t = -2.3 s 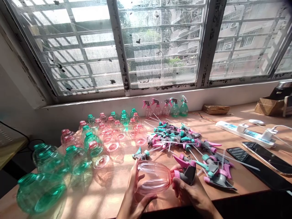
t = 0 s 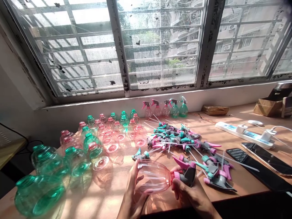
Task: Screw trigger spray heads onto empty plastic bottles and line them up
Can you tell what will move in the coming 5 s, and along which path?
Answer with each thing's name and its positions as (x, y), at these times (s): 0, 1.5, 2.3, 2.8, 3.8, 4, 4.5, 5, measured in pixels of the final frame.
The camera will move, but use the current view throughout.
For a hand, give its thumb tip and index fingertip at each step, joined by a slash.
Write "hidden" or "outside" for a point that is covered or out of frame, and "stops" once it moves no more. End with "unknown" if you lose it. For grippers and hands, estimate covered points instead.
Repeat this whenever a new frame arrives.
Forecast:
left hand: (146, 187)/(138, 164) (147, 191)/(137, 165) (150, 190)/(136, 164) (149, 191)/(137, 163) (150, 194)/(138, 166) (148, 193)/(135, 165) (149, 193)/(136, 166) (146, 188)/(136, 164)

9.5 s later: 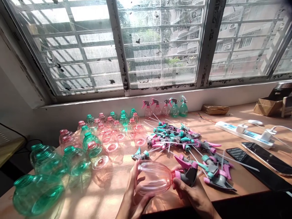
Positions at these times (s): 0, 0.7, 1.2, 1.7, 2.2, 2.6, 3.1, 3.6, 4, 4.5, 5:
left hand: (148, 189)/(137, 164) (146, 190)/(134, 164) (147, 189)/(132, 162) (150, 191)/(133, 162) (147, 199)/(137, 165) (152, 197)/(133, 163) (148, 189)/(134, 164) (146, 191)/(134, 164) (150, 197)/(137, 165) (151, 202)/(135, 162) (149, 190)/(134, 164)

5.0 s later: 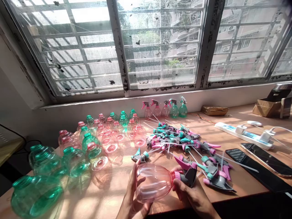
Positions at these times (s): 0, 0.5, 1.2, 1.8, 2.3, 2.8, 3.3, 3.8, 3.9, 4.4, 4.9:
left hand: (149, 191)/(134, 165) (149, 199)/(133, 165) (148, 197)/(136, 167) (149, 197)/(137, 165) (149, 198)/(135, 166) (149, 192)/(134, 163) (147, 191)/(134, 165) (145, 197)/(136, 167) (147, 198)/(136, 166) (147, 195)/(136, 165) (149, 198)/(136, 166)

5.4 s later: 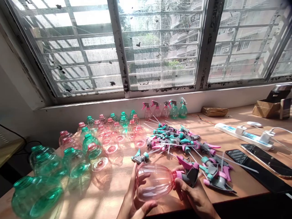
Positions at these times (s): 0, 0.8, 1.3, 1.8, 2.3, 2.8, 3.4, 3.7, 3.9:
left hand: (150, 200)/(137, 166) (150, 205)/(138, 165) (149, 197)/(135, 166) (148, 191)/(136, 164) (147, 194)/(137, 165) (147, 194)/(136, 165) (149, 193)/(137, 165) (151, 199)/(137, 165) (149, 197)/(137, 166)

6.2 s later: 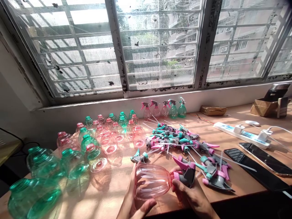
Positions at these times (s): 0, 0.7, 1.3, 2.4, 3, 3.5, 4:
left hand: (146, 198)/(135, 166) (149, 197)/(136, 166) (147, 198)/(137, 167) (148, 199)/(136, 166) (150, 198)/(133, 164) (150, 198)/(134, 165) (147, 192)/(134, 165)

